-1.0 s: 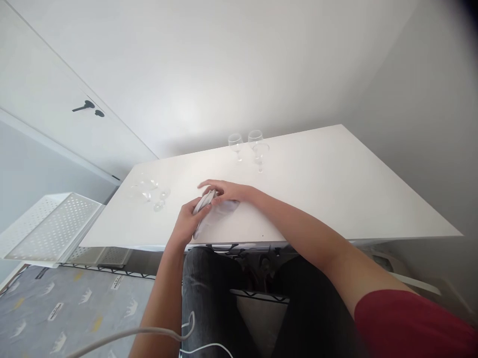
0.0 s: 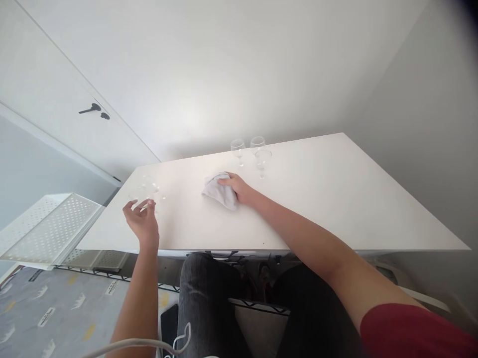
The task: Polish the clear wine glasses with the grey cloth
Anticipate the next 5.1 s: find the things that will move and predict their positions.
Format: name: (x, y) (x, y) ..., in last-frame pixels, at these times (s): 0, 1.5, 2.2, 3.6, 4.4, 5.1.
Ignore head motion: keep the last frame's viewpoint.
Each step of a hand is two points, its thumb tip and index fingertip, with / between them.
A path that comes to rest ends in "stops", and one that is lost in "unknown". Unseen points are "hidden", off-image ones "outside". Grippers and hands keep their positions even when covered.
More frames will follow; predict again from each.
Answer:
grey cloth: (220, 191) (227, 174) (226, 180) (225, 176) (216, 177) (218, 182)
clear wine glass: (142, 201) (217, 178) (216, 183) (214, 179) (200, 178) (209, 181)
left hand: (154, 200)/(140, 198) (227, 189)/(220, 174) (226, 190)/(221, 178) (224, 186)/(217, 173) (199, 172)/(215, 179) unknown
right hand: (216, 182)/(218, 178) (232, 186)/(222, 162) (233, 188)/(220, 169) (227, 183)/(222, 163) (223, 178)/(222, 162) (215, 180)/(220, 165)

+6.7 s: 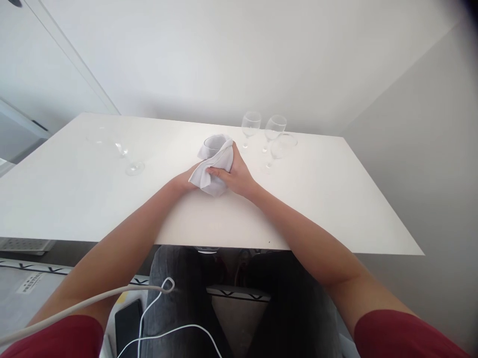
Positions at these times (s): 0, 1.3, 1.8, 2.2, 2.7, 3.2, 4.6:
grey cloth: (213, 165) (218, 179) (212, 180) (217, 174) (213, 178) (222, 165) (228, 162)
clear wine glass: (214, 157) (207, 150) (206, 149) (207, 144) (205, 144) (188, 133) (199, 157)
left hand: (220, 181)/(217, 176) (200, 148)/(218, 146) (198, 151)/(216, 140) (203, 152)/(215, 138) (200, 149)/(212, 138) (182, 141)/(190, 124) (209, 181)/(200, 156)
right hand: (206, 168)/(216, 143) (210, 163)/(209, 180) (209, 166)/(207, 165) (209, 160)/(214, 165) (208, 160)/(213, 168) (227, 152)/(225, 152) (223, 147)/(226, 152)

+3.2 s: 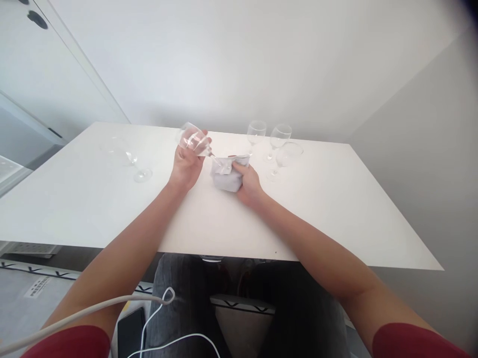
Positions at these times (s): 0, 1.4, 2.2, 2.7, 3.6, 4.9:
grey cloth: (228, 173) (235, 170) (232, 174) (233, 168) (225, 173) (220, 189)
clear wine glass: (196, 142) (206, 166) (201, 168) (202, 166) (204, 168) (217, 159)
left hand: (191, 151)/(198, 133) (216, 189)/(207, 164) (207, 190)/(199, 165) (208, 185)/(200, 158) (209, 189)/(205, 163) (224, 174)/(219, 147)
right hand: (233, 160)/(231, 159) (230, 156)/(233, 161) (231, 155)/(229, 165) (225, 165)/(226, 161) (216, 175)/(219, 171) (220, 190)/(217, 179)

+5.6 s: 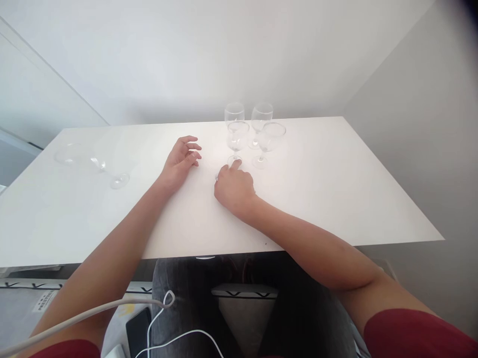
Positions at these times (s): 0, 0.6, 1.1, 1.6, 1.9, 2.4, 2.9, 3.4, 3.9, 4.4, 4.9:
grey cloth: (217, 178) (214, 175) (191, 181) (205, 187) (196, 191) (189, 175) (192, 165) (189, 172) (187, 171) (186, 175) (194, 168)
clear wine glass: (93, 163) (93, 163) (93, 163) (93, 163) (93, 163) (112, 160) (163, 165) (178, 171) (176, 171) (178, 174) (183, 169)
left hand: (199, 155)/(197, 142) (200, 150)/(195, 159) (197, 151)/(181, 171) (110, 173)/(132, 192) (62, 179)/(69, 191) (101, 159)/(97, 148) (183, 169)/(169, 148) (198, 183)/(187, 159) (192, 179)/(183, 156) (183, 170)/(185, 160) (192, 181)/(185, 157)
right hand: (223, 183)/(228, 173) (222, 180)/(226, 174) (189, 200)/(182, 172) (196, 168)/(205, 177) (193, 174)/(199, 176) (195, 165)/(196, 167) (192, 157)/(205, 161) (192, 166)/(186, 145) (194, 166)/(183, 147) (194, 177)/(174, 162) (203, 165)/(198, 145)

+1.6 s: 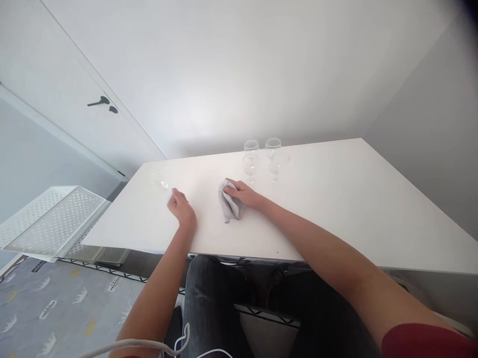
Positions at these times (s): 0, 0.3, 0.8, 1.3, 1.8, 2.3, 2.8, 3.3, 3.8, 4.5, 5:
grey cloth: (230, 201) (223, 204) (219, 192) (221, 185) (219, 190) (218, 189) (217, 192) (223, 187) (218, 187) (220, 182) (224, 184)
clear wine glass: (164, 184) (164, 184) (174, 181) (203, 185) (212, 189) (211, 189) (212, 191) (215, 188) (213, 189) (212, 183) (217, 186)
left hand: (172, 190)/(182, 203) (149, 193)/(149, 201) (169, 181)/(166, 174) (215, 187)/(207, 173) (225, 198)/(218, 180) (221, 195)/(216, 178) (216, 188)/(217, 181) (221, 196)/(217, 179) (210, 190)/(214, 181) (218, 190)/(214, 177) (220, 189)/(219, 179)
right hand: (224, 187)/(230, 194) (221, 191)/(226, 193) (223, 185)/(224, 186) (222, 179)/(231, 182) (222, 186)/(218, 171) (223, 185)/(216, 172) (222, 194)/(210, 183) (230, 185)/(226, 170) (223, 199)/(207, 190) (224, 187)/(216, 171) (225, 188)/(221, 176)

